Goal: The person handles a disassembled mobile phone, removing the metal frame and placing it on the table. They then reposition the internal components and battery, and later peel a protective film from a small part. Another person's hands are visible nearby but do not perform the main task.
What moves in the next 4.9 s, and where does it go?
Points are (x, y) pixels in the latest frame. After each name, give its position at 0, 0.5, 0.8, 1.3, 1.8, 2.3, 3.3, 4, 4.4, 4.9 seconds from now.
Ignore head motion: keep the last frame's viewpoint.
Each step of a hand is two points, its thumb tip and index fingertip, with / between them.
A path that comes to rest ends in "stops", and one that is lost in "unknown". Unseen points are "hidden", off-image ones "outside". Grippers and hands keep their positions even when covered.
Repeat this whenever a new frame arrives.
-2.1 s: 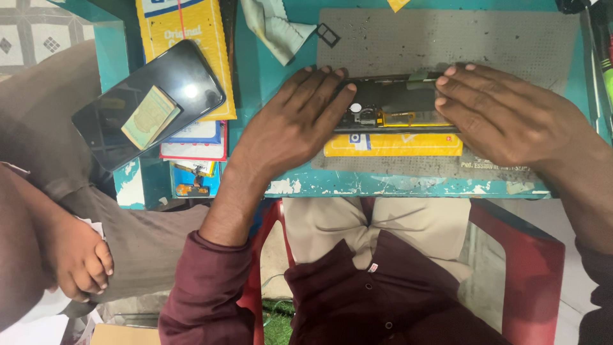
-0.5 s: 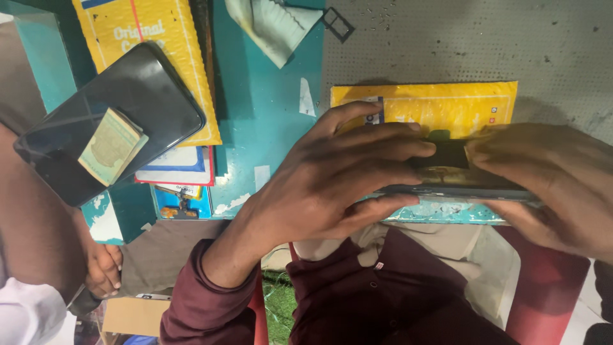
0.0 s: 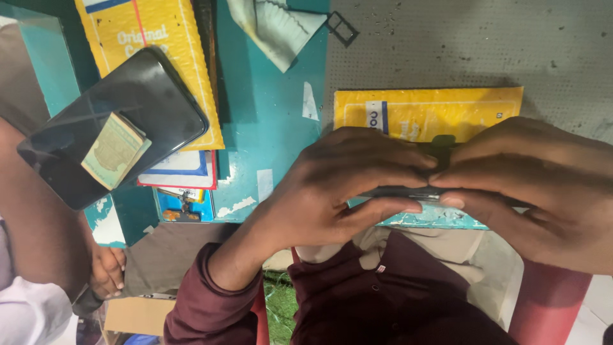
disassembled black phone with exposed internals: (439, 172) (430, 169) (432, 167) (433, 166) (428, 162) stops
left hand: (410, 213)/(411, 185) (408, 208)/(409, 180) (412, 207)/(413, 181) (409, 210)/(415, 182) (406, 212)/(414, 172) (406, 214)/(410, 173) (410, 211)/(411, 171) (408, 213)/(407, 172) (411, 206)/(408, 179) (410, 208)/(413, 178)
right hand: (444, 205)/(432, 181) (441, 208)/(431, 179) (445, 204)/(438, 176) (443, 211)/(433, 186) (445, 203)/(435, 182) (442, 195)/(438, 178) (453, 207)/(440, 179) (476, 224)/(451, 192) (459, 216)/(451, 182) (477, 235)/(454, 199)

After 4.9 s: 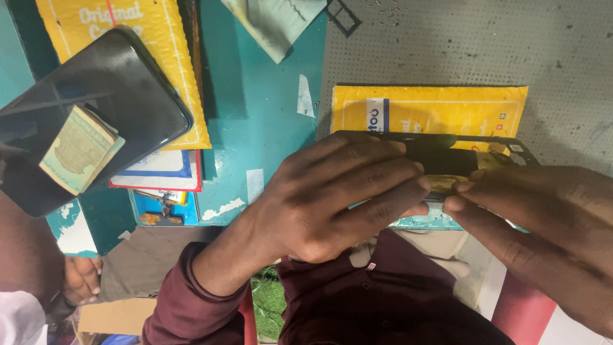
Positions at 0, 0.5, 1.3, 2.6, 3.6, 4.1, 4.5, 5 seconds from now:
disassembled black phone with exposed internals: (436, 166) (428, 172) (430, 177) (430, 173) (422, 170) (423, 170) (423, 171) (429, 171)
left hand: (414, 218)/(420, 188) (407, 226)/(410, 184) (413, 223)/(413, 185) (406, 223)/(412, 199) (407, 218)/(407, 189) (408, 223)/(407, 191) stops
right hand: (477, 242)/(457, 206) (460, 195)/(462, 164) (469, 230)/(469, 208) (445, 220)/(445, 190) (471, 245)/(436, 200) (431, 223)/(430, 203) (437, 226)/(433, 191) (436, 222)/(443, 190)

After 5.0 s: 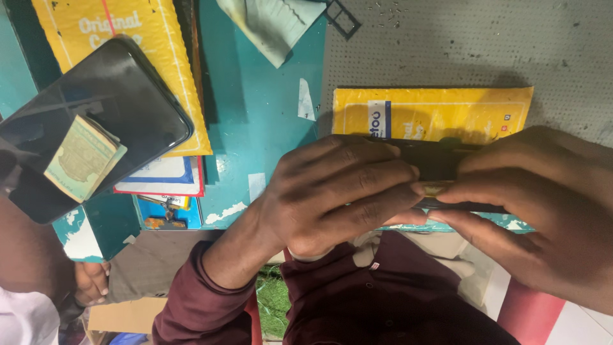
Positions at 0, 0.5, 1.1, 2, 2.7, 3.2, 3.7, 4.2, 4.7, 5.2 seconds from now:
disassembled black phone with exposed internals: (433, 172) (433, 172) (432, 167) (427, 174) (443, 163) (443, 163) (434, 173) (431, 176) (419, 174) (407, 175)
left hand: (417, 222)/(414, 193) (418, 218)/(415, 189) (411, 214)/(405, 183) (387, 203)/(395, 183) (388, 185)/(394, 174) (387, 184)/(395, 175) (377, 179)/(395, 177) (377, 182)/(391, 180) (371, 184)/(387, 182) (371, 182)/(387, 181)
right hand: (440, 222)/(448, 190) (448, 228)/(448, 196) (444, 218)/(438, 195) (462, 194)/(471, 156) (523, 204)/(538, 163) (517, 195)/(523, 183) (482, 185)/(486, 175) (464, 165)/(480, 139) (446, 201)/(442, 189) (427, 201)/(419, 186)

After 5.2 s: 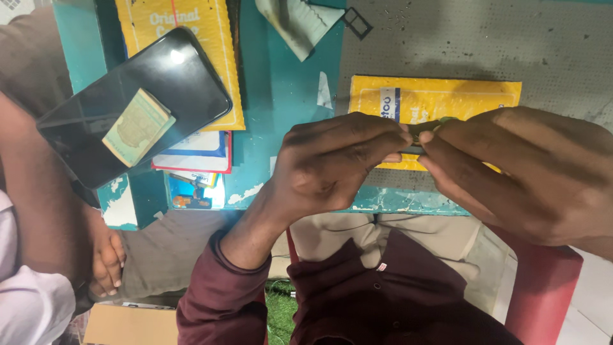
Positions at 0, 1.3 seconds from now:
disassembled black phone with exposed internals: (418, 138) (494, 202)
left hand: (386, 148)/(402, 141) (419, 191)/(432, 149)
right hand: (434, 162)/(428, 145) (567, 191)/(565, 176)

